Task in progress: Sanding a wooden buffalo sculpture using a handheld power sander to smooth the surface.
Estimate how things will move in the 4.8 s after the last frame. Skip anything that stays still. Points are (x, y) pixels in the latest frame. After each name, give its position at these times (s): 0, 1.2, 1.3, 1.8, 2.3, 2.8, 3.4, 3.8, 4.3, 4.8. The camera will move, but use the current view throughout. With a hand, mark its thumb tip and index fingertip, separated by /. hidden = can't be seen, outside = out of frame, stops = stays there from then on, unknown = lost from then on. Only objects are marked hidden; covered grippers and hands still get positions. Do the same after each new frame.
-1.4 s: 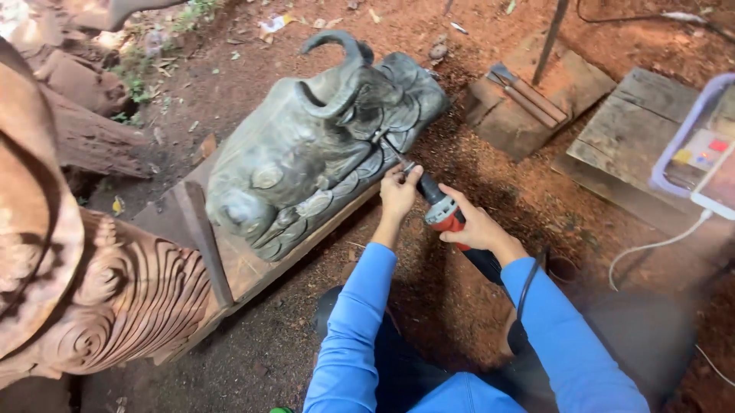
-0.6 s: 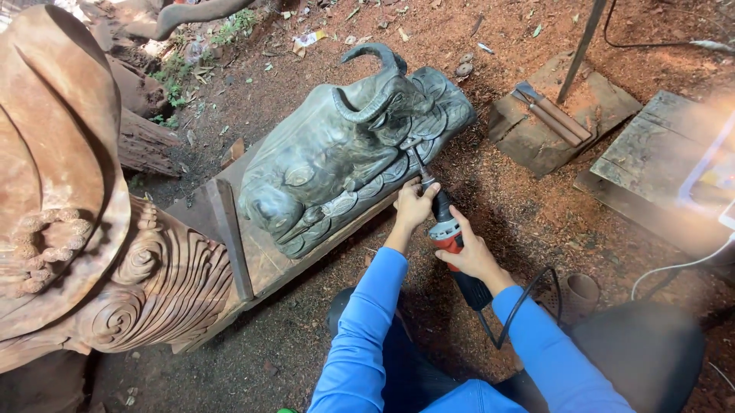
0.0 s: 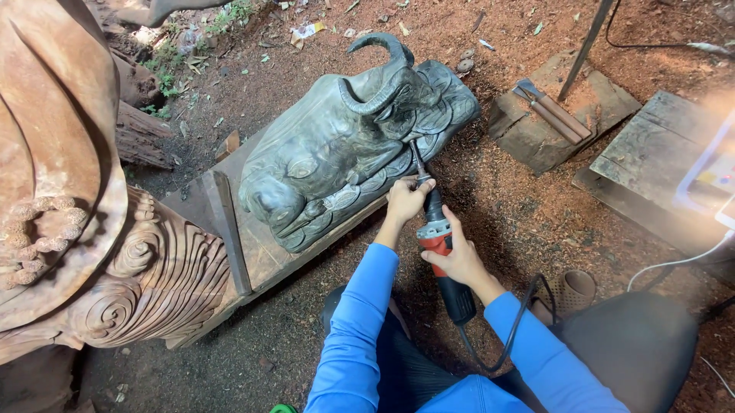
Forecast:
red and black power sander: (438, 242) (428, 269) (426, 270) (417, 278) (407, 287) (530, 222) (589, 375) (531, 380) (386, 307) (392, 307)
left hand: (434, 181)/(425, 197) (422, 214)/(411, 215) (419, 216)/(410, 219) (399, 227)/(394, 235) (378, 244)/(374, 255) (252, 211)/(243, 212) (248, 188)/(252, 181) (287, 209)/(272, 207) (344, 245)/(353, 232) (345, 262)/(351, 262)
right hand: (421, 256)/(444, 206) (409, 282)/(433, 232) (408, 284)/(431, 234) (404, 296)/(415, 242) (402, 302)/(399, 248) (512, 244)/(539, 157) (562, 397)/(596, 283) (514, 410)/(533, 314) (376, 325)/(369, 259) (379, 333)/(363, 278)

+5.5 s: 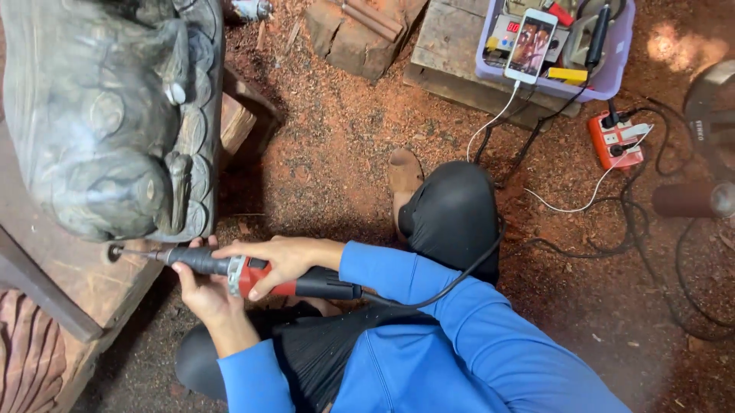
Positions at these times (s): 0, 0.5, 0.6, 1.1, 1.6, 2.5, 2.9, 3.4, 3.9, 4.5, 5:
red and black power sander: (250, 276) (248, 286) (252, 285) (252, 285) (261, 280) (259, 291) (260, 288) (278, 273) (267, 210) (226, 189) (264, 190)
left hand: (178, 265)/(194, 245) (175, 268)/(192, 251) (181, 266)/(196, 248) (178, 264)/(199, 247) (199, 249)/(209, 241) (202, 250)/(221, 244) (203, 250)/(220, 244) (219, 240)/(238, 236) (185, 225)/(207, 212) (178, 212)/(202, 182) (197, 212)/(219, 198)
right hand: (250, 303)/(213, 255) (246, 296)/(213, 256) (250, 290)/(219, 256) (249, 290)/(221, 256) (239, 295)/(220, 261) (232, 308)/(220, 269) (238, 304)/(222, 262) (266, 289)/(245, 244) (293, 219)/(274, 176) (239, 199)/(228, 146) (293, 195)/(284, 160)

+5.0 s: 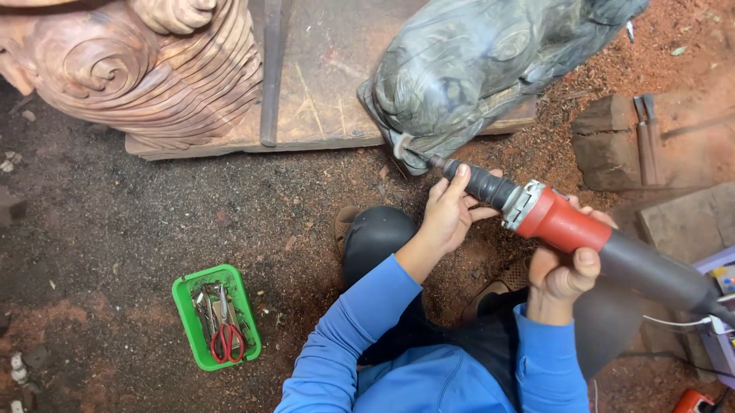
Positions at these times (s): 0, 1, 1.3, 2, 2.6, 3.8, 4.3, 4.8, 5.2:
red and black power sander: (544, 216) (500, 213) (497, 215) (563, 334) (604, 308) (473, 303) (496, 318) (572, 288) (605, 279)
grey-green wooden buffalo sculpture: (488, 60) (488, 60) (488, 60) (488, 60) (508, 53) (502, 90) stops
left hand: (465, 167)/(480, 171) (459, 168)/(464, 172) (448, 170)/(458, 171) (429, 134)/(412, 107) (428, 158)/(399, 77) (459, 224)/(470, 221) (472, 232)/(480, 239) (496, 195)/(521, 195) (517, 181)/(544, 176)
right hand: (583, 253)/(595, 220) (524, 242)/(517, 211) (524, 251)/(529, 211) (581, 366)/(537, 319) (626, 335)/(583, 260) (471, 316)/(486, 248) (497, 329)/(504, 257) (721, 311)/(659, 245) (596, 354)/(696, 300)

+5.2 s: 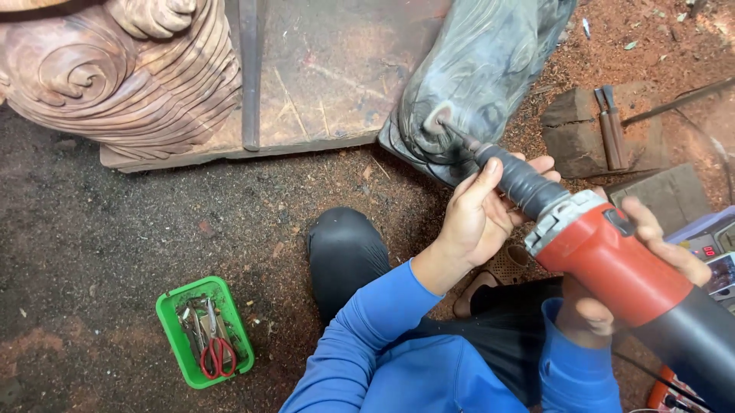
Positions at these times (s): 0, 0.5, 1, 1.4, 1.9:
red and black power sander: (583, 243) (572, 246) (574, 249) (543, 245) (482, 279)
left hand: (496, 162)/(521, 156) (482, 180)/(503, 174) (487, 190)/(509, 180) (468, 194)/(486, 187) (435, 225)/(438, 217)
right hand: (581, 310)/(662, 250) (581, 297)/(638, 254) (585, 296)/(633, 253) (554, 285)/(590, 247) (534, 347)/(565, 300)

